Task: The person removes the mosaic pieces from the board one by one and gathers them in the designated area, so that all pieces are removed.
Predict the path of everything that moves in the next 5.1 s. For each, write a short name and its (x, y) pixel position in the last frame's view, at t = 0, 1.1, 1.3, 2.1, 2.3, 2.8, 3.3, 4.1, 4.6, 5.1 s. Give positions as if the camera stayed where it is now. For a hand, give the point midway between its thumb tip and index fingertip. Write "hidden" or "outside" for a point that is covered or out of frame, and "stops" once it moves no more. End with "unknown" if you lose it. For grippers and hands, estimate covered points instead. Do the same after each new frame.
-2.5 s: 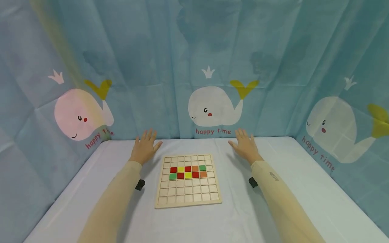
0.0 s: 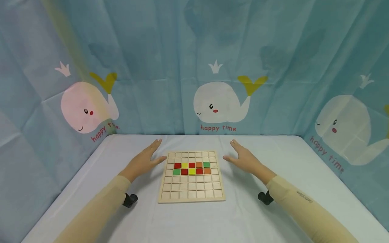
left hand: (159, 148) (159, 155) (158, 157) (160, 167) stops
right hand: (224, 150) (213, 155) (212, 157) (208, 162) (208, 163) (206, 164) stops

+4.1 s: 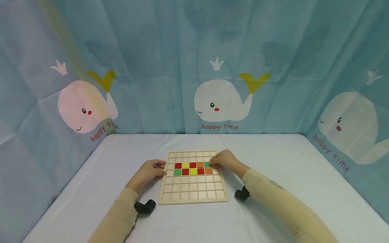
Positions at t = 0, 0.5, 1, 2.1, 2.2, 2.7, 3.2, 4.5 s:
green square mosaic tile: (208, 165) (208, 164) (208, 164) (218, 161) (220, 160) (226, 158) (230, 158) (235, 159)
right hand: (206, 164) (206, 162) (206, 162) (216, 158) (218, 158) (224, 156) (228, 155) (233, 158)

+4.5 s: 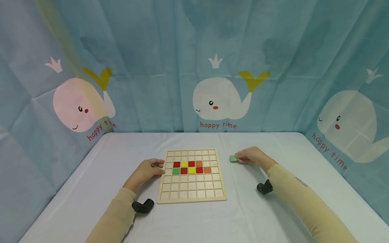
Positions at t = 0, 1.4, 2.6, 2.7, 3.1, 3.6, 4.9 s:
right hand: (231, 157) (231, 157) (232, 157) (233, 156) (227, 152) (218, 154) (202, 157)

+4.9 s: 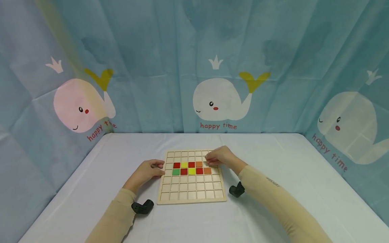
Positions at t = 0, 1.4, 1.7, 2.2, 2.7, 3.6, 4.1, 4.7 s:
orange square mosaic tile: (199, 164) (199, 164) (199, 164) (199, 164) (199, 164) (199, 164) (205, 161) (212, 159)
right hand: (202, 157) (197, 162) (196, 162) (197, 162) (197, 162) (197, 161) (203, 158) (210, 156)

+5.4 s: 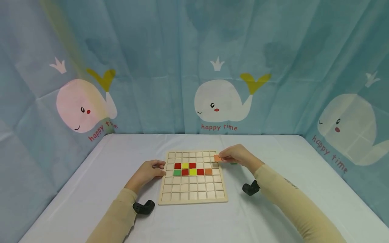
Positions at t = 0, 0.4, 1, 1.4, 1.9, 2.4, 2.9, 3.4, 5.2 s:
orange square mosaic tile: (218, 158) (223, 156) (231, 154) (235, 155) (242, 157) (246, 157) (248, 160) stops
right hand: (216, 155) (221, 153) (230, 152) (234, 153) (241, 155) (244, 156) (246, 159) (247, 159) unknown

